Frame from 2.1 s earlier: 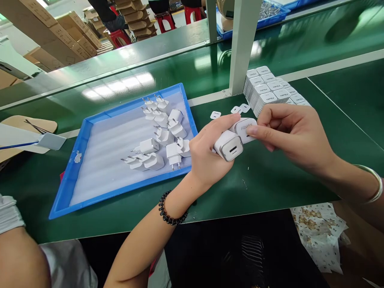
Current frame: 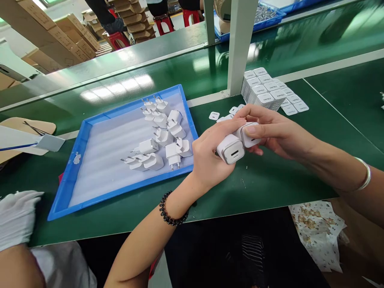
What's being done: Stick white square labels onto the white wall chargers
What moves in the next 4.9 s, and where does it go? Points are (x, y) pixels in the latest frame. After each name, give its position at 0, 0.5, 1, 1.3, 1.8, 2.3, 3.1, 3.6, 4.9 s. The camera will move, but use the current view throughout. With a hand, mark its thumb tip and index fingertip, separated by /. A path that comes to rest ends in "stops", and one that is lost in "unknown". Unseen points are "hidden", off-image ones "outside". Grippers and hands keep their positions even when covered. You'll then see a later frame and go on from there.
pair of white wall chargers: (239, 142) (228, 134) (222, 129) (208, 122) (211, 124) (217, 129) (225, 140) (224, 141) (225, 143)
white square label: (251, 134) (241, 126) (233, 120) (219, 112) (223, 115) (230, 121) (245, 129) stops
white square label: hidden hidden hidden (234, 133) (236, 128) (244, 125) (231, 140) stops
left hand: (247, 142)/(250, 127) (245, 138)/(239, 123) (243, 134)/(230, 119) (229, 125)/(216, 112) (229, 128)/(219, 114) (233, 134)/(227, 119) (239, 143)/(242, 135) (236, 143)/(242, 136) (240, 143)/(244, 142)
right hand: (238, 132)/(237, 128) (230, 147)/(229, 134) (234, 119)/(237, 131) (234, 145)/(235, 139) (233, 133)/(249, 128) (235, 130)/(244, 139) (230, 145)/(231, 140) (229, 146)/(235, 135) (229, 145)/(235, 139)

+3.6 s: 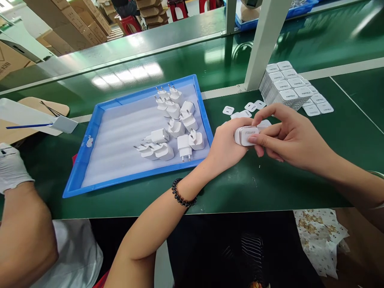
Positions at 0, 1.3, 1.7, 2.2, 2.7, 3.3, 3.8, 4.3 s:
pair of white wall chargers: (248, 134) (250, 135) (249, 134) (253, 140) (254, 137) (242, 129) hidden hidden
white square label: (264, 125) (264, 125) (263, 125) (265, 130) (268, 135) (258, 127) hidden hidden
white square label: (250, 136) (249, 137) (248, 137) (251, 143) (247, 137) (239, 130) hidden hidden
left hand: (253, 139)/(260, 132) (257, 140)/(262, 139) (260, 144)/(261, 139) (262, 146)/(267, 142) (268, 151)/(265, 136) (250, 138)/(252, 119) unknown
right hand: (247, 142)/(255, 130) (247, 140)/(255, 135) (247, 139)/(255, 133) (242, 139)/(235, 130) (248, 142)/(238, 130) (260, 101)/(247, 108) (242, 110)/(240, 117) outside

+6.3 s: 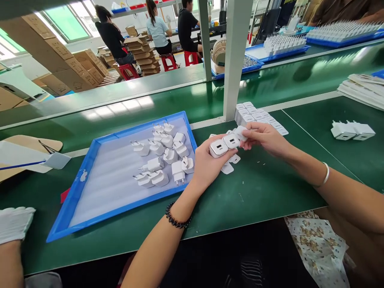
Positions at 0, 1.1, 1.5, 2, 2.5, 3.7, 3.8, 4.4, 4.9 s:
pair of white wall chargers: (225, 145) (231, 151) (233, 152) (233, 154) stops
white square label: (241, 133) (241, 147) (244, 150) stops
white square label: hidden (229, 132) (234, 133) (234, 134) (236, 136) stops
left hand: (237, 152)/(230, 138) (242, 156)/(238, 141) (242, 158)/(241, 144) (243, 158)/(241, 145) (246, 161)/(242, 147) stops
right hand: (239, 133)/(246, 140) (242, 150)/(251, 151) (244, 154)/(254, 153) (243, 155)/(254, 155) (243, 159)/(256, 157) (241, 155)/(258, 156) (241, 155)/(258, 156) (240, 150)/(257, 156) (239, 151)/(255, 156)

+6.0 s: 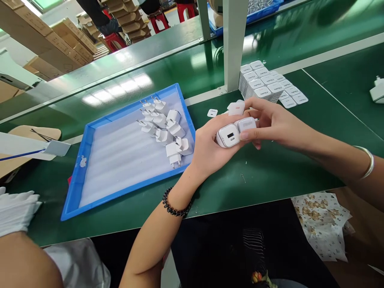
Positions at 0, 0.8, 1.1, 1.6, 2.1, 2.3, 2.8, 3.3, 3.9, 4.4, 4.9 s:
pair of white wall chargers: (236, 132) (234, 134) (236, 135) (240, 141) (236, 133) (236, 134) (236, 134) (236, 134) (237, 135) (238, 136) (240, 138)
white square label: (247, 126) (245, 131) (247, 134) (250, 141) hidden hidden hidden hidden hidden hidden hidden
white square label: (236, 108) (239, 111) (242, 114) (245, 123) (236, 134) (235, 134) (235, 136) (235, 136) (234, 137) (236, 139) (238, 140)
left hand: (252, 137)/(248, 123) (253, 145)/(244, 125) (254, 148)/(246, 127) (249, 153)/(248, 136) (242, 134)/(243, 122) (242, 135)/(242, 122) (237, 134)/(241, 123) (235, 134)/(240, 122) (238, 134)/(241, 124) stops
right hand: (235, 139)/(239, 119) (237, 141)/(245, 122) (243, 115)/(248, 119) (246, 124)/(252, 126) (237, 135)/(247, 140) (235, 137)/(248, 142) (234, 140)/(247, 144) (234, 139)/(247, 142) (233, 138)/(245, 144) (232, 140)/(249, 146) (231, 141)/(253, 149)

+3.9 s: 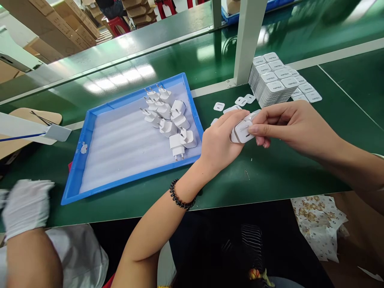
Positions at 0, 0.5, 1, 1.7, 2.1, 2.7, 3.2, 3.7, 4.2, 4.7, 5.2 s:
pair of white wall chargers: (245, 130) (247, 130) (249, 132) (248, 132) (246, 131) (256, 137) (256, 139) (254, 136) (258, 137) (258, 128) hidden
white square label: hidden hidden hidden hidden hidden (266, 135) (265, 135) (266, 140) (264, 141) (257, 125) hidden
white square label: (245, 130) (247, 132) (248, 134) (246, 133) (243, 133) (246, 139) (247, 141) (240, 136) (243, 138) (236, 131) hidden
left hand: (247, 129)/(251, 118) (248, 131)/(253, 118) (248, 130)/(253, 119) (245, 131)/(252, 119) (254, 132)/(253, 120) (270, 148)/(267, 133) (265, 146)/(270, 134) (270, 155)/(269, 132) (267, 157)/(260, 142) (268, 141)/(257, 118) (155, 140)/(149, 134)
right hand: (244, 131)/(255, 139) (243, 133)/(260, 141) (241, 135)/(263, 144) (240, 135)/(263, 144) (239, 135)/(271, 138) (245, 159)/(227, 126) (237, 142)/(233, 128) (238, 136)/(231, 129) (241, 121)/(231, 131) (249, 96)/(232, 123) (241, 108)/(233, 130)

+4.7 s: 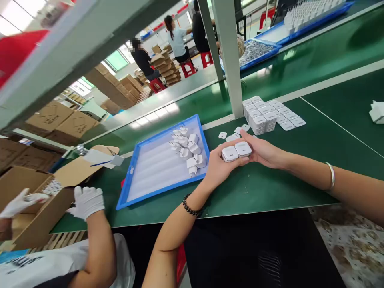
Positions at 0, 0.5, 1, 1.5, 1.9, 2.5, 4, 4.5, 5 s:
pair of white wall chargers: (236, 151) hidden hidden hidden (171, 162) hidden hidden hidden hidden
pair of white wall chargers: (377, 113) (377, 113) (377, 113) (377, 113) (377, 113) (371, 109) (228, 147) stops
white square label: hidden hidden hidden hidden hidden hidden hidden (245, 133) (235, 141)
left hand: (251, 159)/(244, 143) (179, 161)/(176, 157) (183, 169)/(178, 163) (177, 155)/(180, 150) (245, 163)/(247, 162) (239, 165)/(244, 165) (239, 153)/(231, 142) (239, 154)/(234, 143) (237, 151)/(230, 141)
right hand: (237, 129)/(229, 147) (232, 137)/(229, 152) (229, 156)/(229, 161) (235, 141)/(234, 147) (329, 85)/(354, 69) (353, 95)/(369, 89) (242, 144)/(242, 141) (242, 135)/(244, 129) (235, 142)/(240, 144)

